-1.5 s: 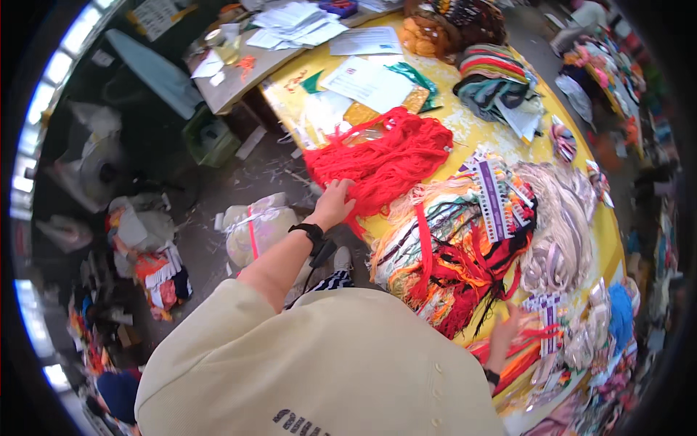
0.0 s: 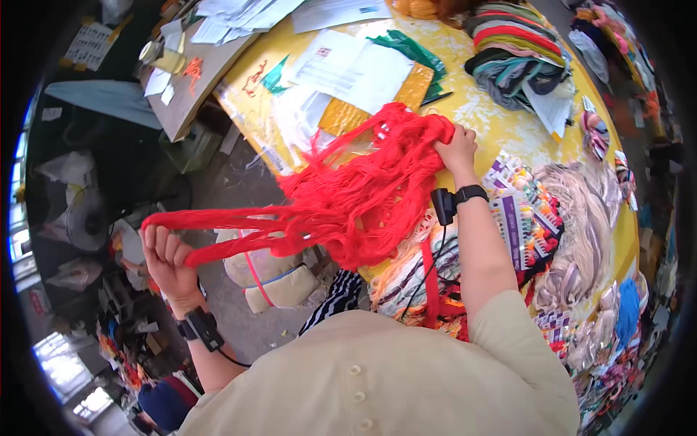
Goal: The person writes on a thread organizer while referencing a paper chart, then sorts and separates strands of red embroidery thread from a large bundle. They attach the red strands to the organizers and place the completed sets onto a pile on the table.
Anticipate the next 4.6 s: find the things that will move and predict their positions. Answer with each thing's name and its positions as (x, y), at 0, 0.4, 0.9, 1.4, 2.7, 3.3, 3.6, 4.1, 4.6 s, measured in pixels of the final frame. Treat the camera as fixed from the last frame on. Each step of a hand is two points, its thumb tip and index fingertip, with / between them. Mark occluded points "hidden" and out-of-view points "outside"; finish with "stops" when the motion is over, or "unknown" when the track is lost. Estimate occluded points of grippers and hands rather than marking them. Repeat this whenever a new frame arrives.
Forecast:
large red thread bundle: (372, 187) (364, 194) (388, 176) (379, 168) stops
long hank of red strands: (212, 221) (220, 208) (218, 360) (180, 344) (246, 275) (246, 274) (244, 275) (239, 276) (209, 334)
small red skein with label: hidden hidden (322, 216) (322, 216) (353, 207) (342, 208) (343, 208) (316, 241) (321, 338)
left hand: (152, 230)/(158, 248) (181, 205)/(190, 221) (211, 407)/(222, 408) (132, 379)/(133, 373) (259, 274)/(260, 269) (257, 272)/(252, 268) (254, 272)/(256, 271) (257, 257)/(255, 258) (228, 335)/(237, 335)
right hand: (440, 128)/(457, 122) (424, 150)/(436, 137) (306, 210)/(307, 204) (328, 262)/(325, 254) (353, 194)/(353, 190) (354, 199)/(354, 197) (354, 199)/(354, 196) (334, 248)/(342, 248) (350, 342)/(348, 334)

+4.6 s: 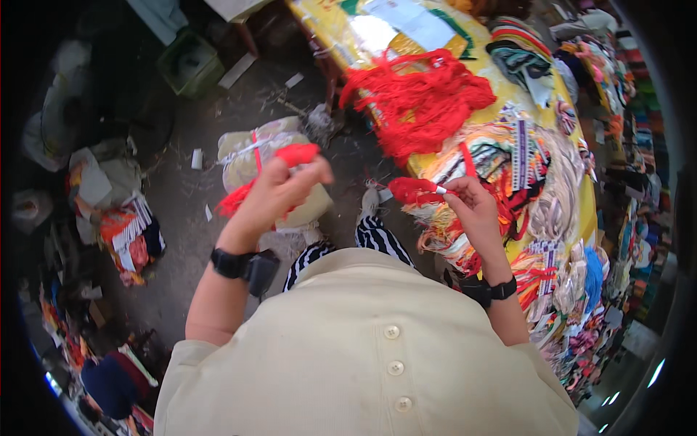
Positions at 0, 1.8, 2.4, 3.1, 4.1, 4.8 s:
long hank of red strands: (272, 172) (398, 170) (477, 158) (439, 163) (411, 158) (490, 188)
purple and white thread organizer: (521, 153) (526, 149) (514, 202) (495, 154) (508, 195) (518, 206)
left hand: (315, 166)/(322, 173) (402, 106)/(405, 115) (559, 188)/(543, 178) (474, 136)/(468, 147) (422, 127)/(420, 141) (529, 169)/(532, 169)
right hand: (445, 193)/(444, 184) (545, 171)/(544, 174) (543, 228)/(542, 226) (522, 169)/(527, 166) (536, 208)/(535, 199) (540, 235)/(544, 225)

